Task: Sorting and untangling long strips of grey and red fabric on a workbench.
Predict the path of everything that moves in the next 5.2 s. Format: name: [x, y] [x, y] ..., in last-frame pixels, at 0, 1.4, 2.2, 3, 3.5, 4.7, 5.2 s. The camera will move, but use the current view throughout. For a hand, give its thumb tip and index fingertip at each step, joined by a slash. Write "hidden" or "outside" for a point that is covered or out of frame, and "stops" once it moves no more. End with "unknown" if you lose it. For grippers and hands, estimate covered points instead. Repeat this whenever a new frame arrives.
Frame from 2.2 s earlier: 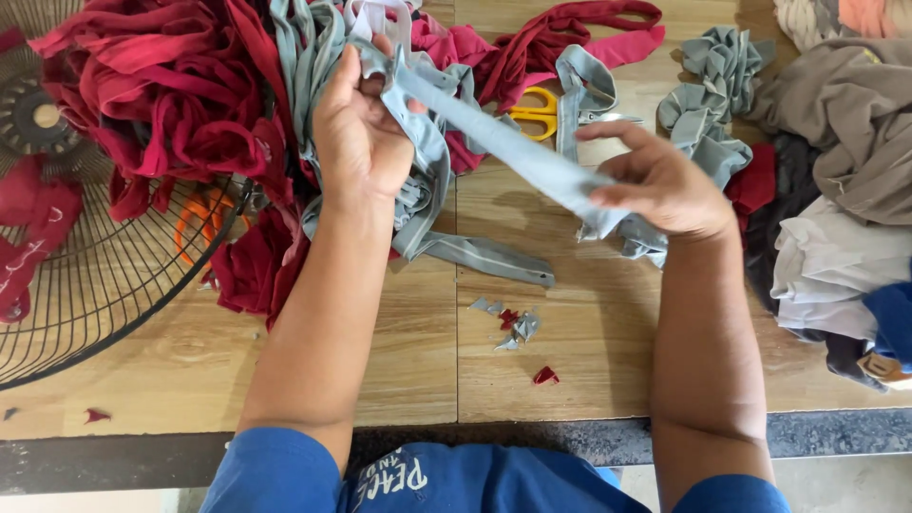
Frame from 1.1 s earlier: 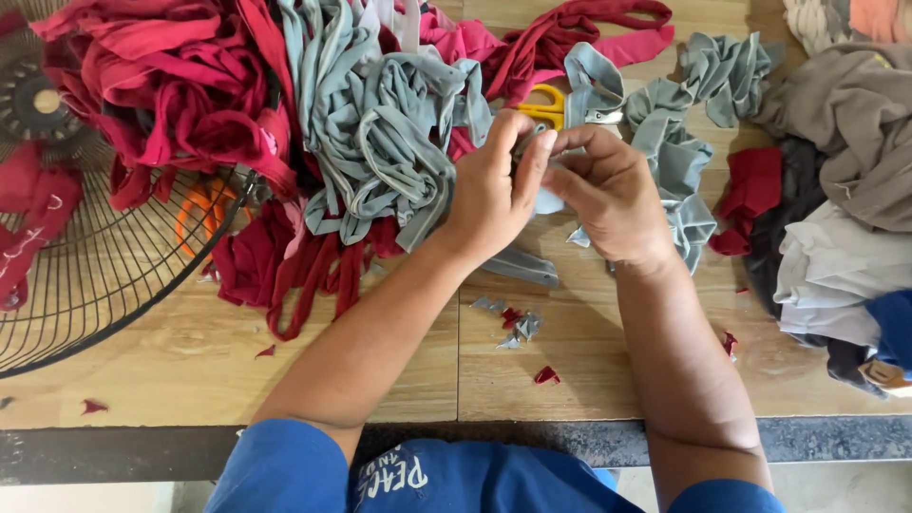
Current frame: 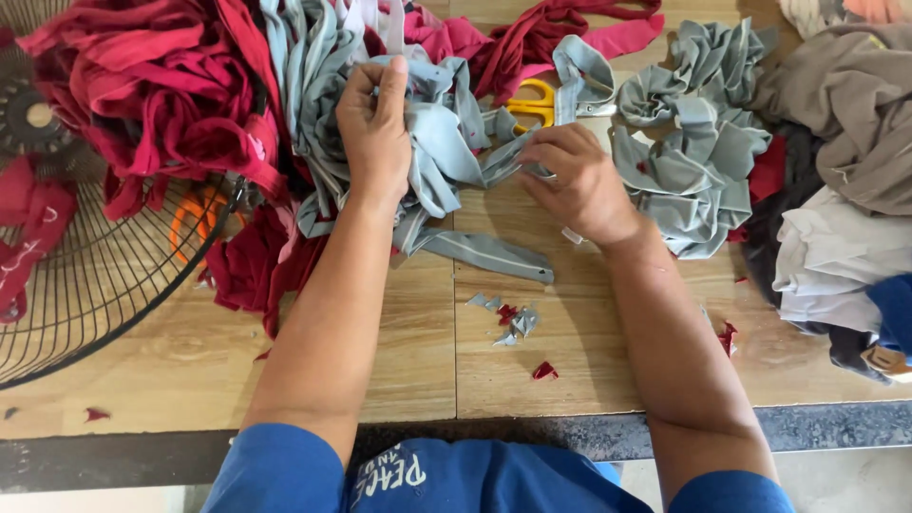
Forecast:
long grey fabric strip: [442, 150] [480, 171] [518, 157] [554, 198] [555, 211] [542, 203] [547, 196]
left hand: [395, 69]/[403, 92] [415, 73]/[413, 97] [422, 78]/[419, 101] [539, 146]/[533, 141] [547, 146]/[547, 144] [546, 155]/[542, 143] [540, 140]/[545, 140]
right hand: [521, 181]/[522, 162] [572, 217]/[575, 212] [663, 176]/[647, 164] [591, 159]/[603, 143] [573, 180]/[597, 144] [561, 185]/[575, 133] [558, 176]/[576, 158]

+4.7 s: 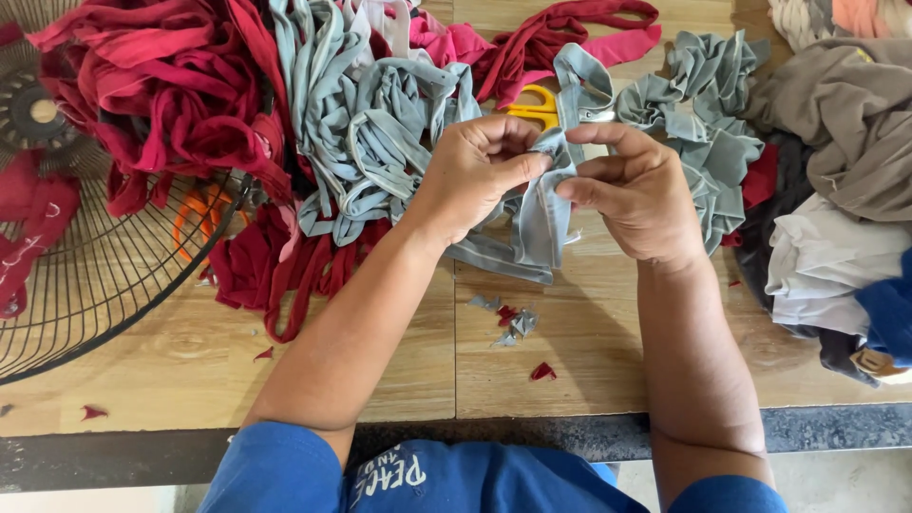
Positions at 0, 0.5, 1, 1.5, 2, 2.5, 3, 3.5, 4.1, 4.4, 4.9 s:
long grey fabric strip: [543, 207] [548, 200] [561, 194] [570, 188] [562, 181] [566, 196] [497, 128] [574, 179] [515, 101] [576, 173] [562, 177]
grey fabric strip with white seam: [492, 255] [492, 255] [492, 255] [492, 255] [492, 255] [520, 268] [499, 225] [507, 262] [541, 228] stops
left hand: [548, 160]/[543, 148] [543, 145]/[547, 145] [549, 149]/[555, 150] [559, 164]/[564, 164] [550, 159]/[558, 152] [555, 176]/[558, 172] [283, 47]/[286, 43] [551, 177]/[544, 192] [384, 73]/[397, 59] [554, 175]/[582, 142] [557, 168]/[561, 152]
right hand: [561, 190]/[575, 138] [559, 181]/[577, 164] [558, 163]/[563, 160] [575, 167]/[578, 165] [577, 173]/[573, 167] [567, 187]/[563, 182] [651, 156]/[646, 142] [592, 181]/[578, 164] [657, 155]/[665, 131] [593, 174]/[587, 155] [570, 162]/[563, 158]

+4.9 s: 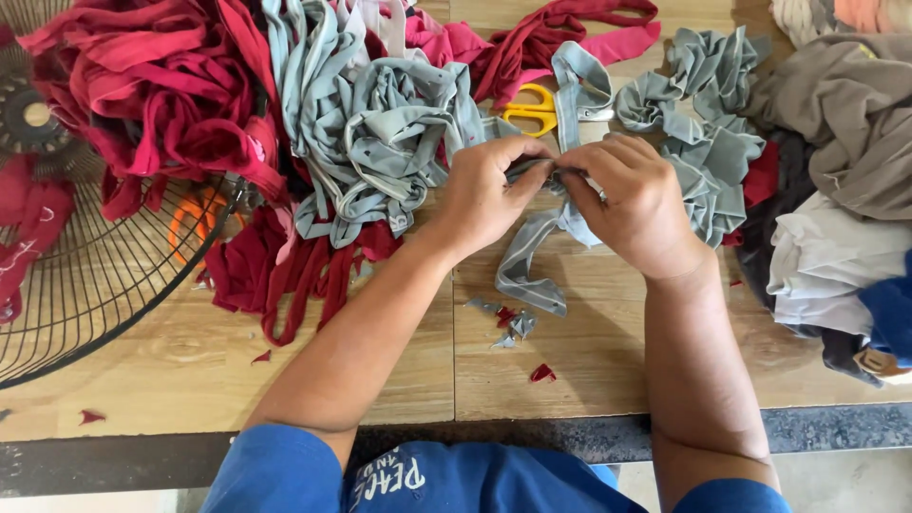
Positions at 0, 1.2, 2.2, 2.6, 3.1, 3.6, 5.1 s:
long grey fabric strip: [559, 178] [555, 150] [549, 152] [550, 168] [557, 154] [552, 154] [561, 147]
left hand: [553, 169]/[557, 152] [544, 154]/[543, 150] [540, 156]/[542, 166] [547, 174]/[549, 174] [555, 156]/[557, 162] [551, 158]/[542, 163] [562, 156]/[568, 164]
right hand: [566, 163]/[559, 160] [592, 146]/[581, 146] [555, 163]/[555, 170] [569, 150]/[562, 168] [587, 145]/[568, 160] [584, 145]/[575, 164] [579, 151]/[575, 153]

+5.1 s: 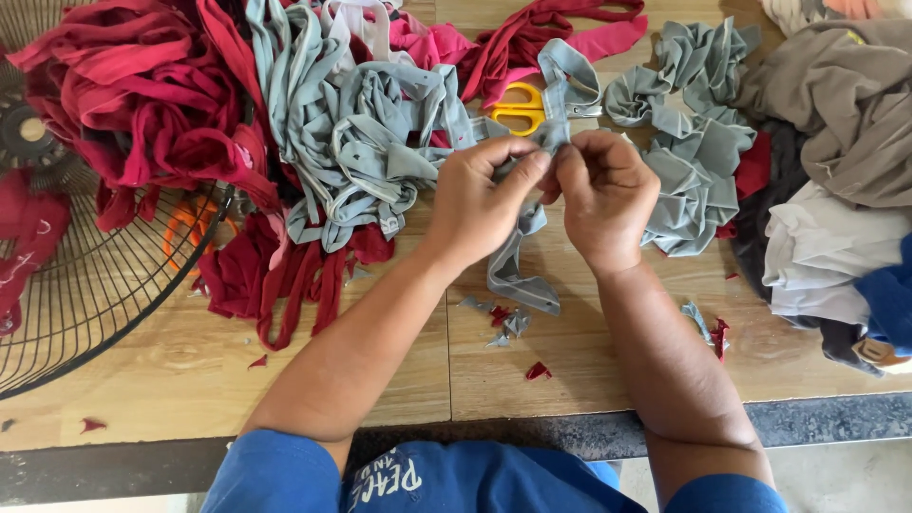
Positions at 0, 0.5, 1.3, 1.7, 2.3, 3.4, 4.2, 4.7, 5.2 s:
long grey fabric strip: [547, 145] [540, 157] [556, 159] [549, 154] [556, 157] [545, 150] [543, 189] [535, 169] [522, 180]
grey fabric strip with white seam: [510, 245] [511, 232] [513, 243] [510, 239] [513, 246] [511, 249] [511, 251] [534, 235] [536, 242]
left hand: [548, 154]/[554, 162] [533, 179]/[538, 180] [548, 161]/[557, 170] [537, 148]/[535, 160] [535, 157]/[545, 182] [553, 158]/[539, 204] [537, 205]/[516, 235] [476, 165]/[469, 198] [478, 178]/[481, 109]
right hand: [567, 148]/[563, 151] [560, 160]/[558, 163] [599, 129]/[579, 154] [590, 143]/[575, 164] [590, 151]/[569, 176] [557, 163]/[558, 165] [566, 157]/[506, 167] [625, 120]/[640, 170] [571, 140]/[594, 185]

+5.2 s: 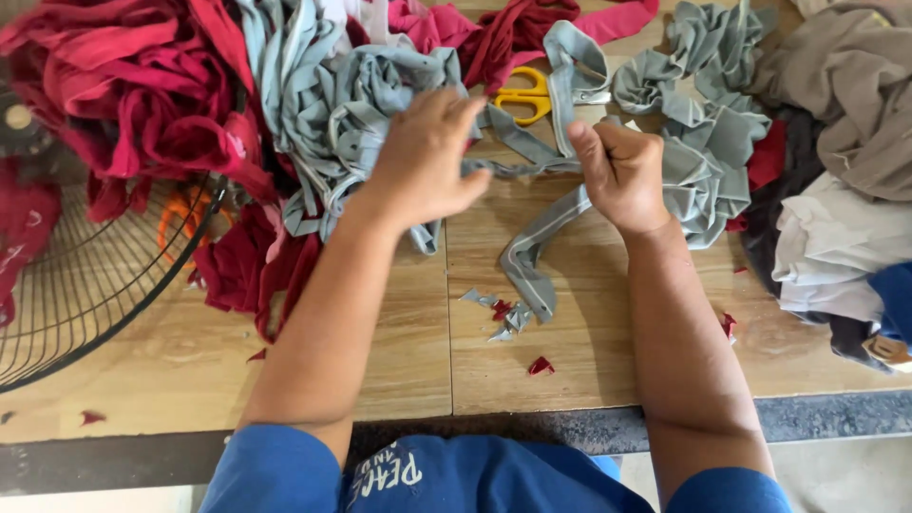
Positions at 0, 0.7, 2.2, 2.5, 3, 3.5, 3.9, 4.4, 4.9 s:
long grey fabric strip: [524, 168] [565, 182] [591, 136] [582, 151] [584, 151] [582, 154] [594, 154] [612, 168] [539, 160]
grey fabric strip with white seam: [539, 232] [571, 226] [604, 182] [619, 159] [650, 132] hidden hidden hidden hidden
left hand: [479, 166]/[482, 94] [516, 235]/[479, 257] [586, 164]/[572, 211] [546, 221]/[543, 243] [529, 223]/[516, 246] [584, 124]/[565, 170] [569, 233]/[550, 259] [573, 264]/[551, 273] [515, 180]/[526, 212]
right hand: [576, 126]/[599, 173] [652, 68]/[641, 65] [620, 26]/[600, 24] [642, 27]/[626, 17] [678, 10]/outside [579, 44]/[565, 10] [646, 26]/[629, 13] [697, 15]/outside [647, 60]/[647, 60]

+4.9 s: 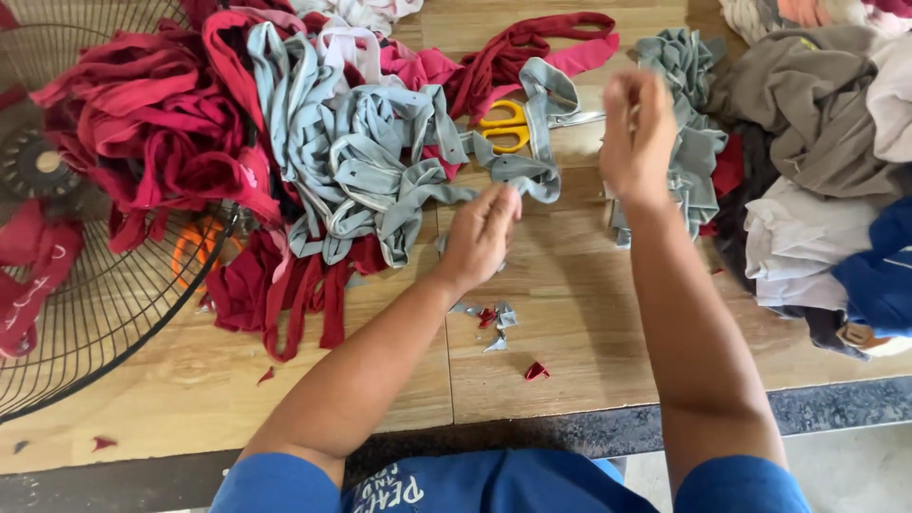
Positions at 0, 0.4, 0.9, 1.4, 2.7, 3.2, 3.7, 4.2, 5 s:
long grey fabric strip: [524, 177] [494, 152] [510, 142] [559, 175] [541, 220] [542, 203] [568, 192] [567, 154] [545, 165]
left hand: [504, 195]/[516, 224] [458, 52]/[485, 78] [500, 144]/[501, 185] [445, 159]/[442, 197] [495, 142]/[492, 110] [537, 160]/[516, 213] [562, 247]/[542, 279] [524, 227]/[523, 243] [529, 206]/[514, 248]
right hand: [613, 88]/[613, 88] [530, 124]/[505, 131] [537, 121]/[562, 161] [650, 62]/[674, 104] [545, 124]/[548, 86] [559, 109]/[551, 85] [606, 89]/[595, 75] [650, 23]/outside [568, 73]/[551, 56]

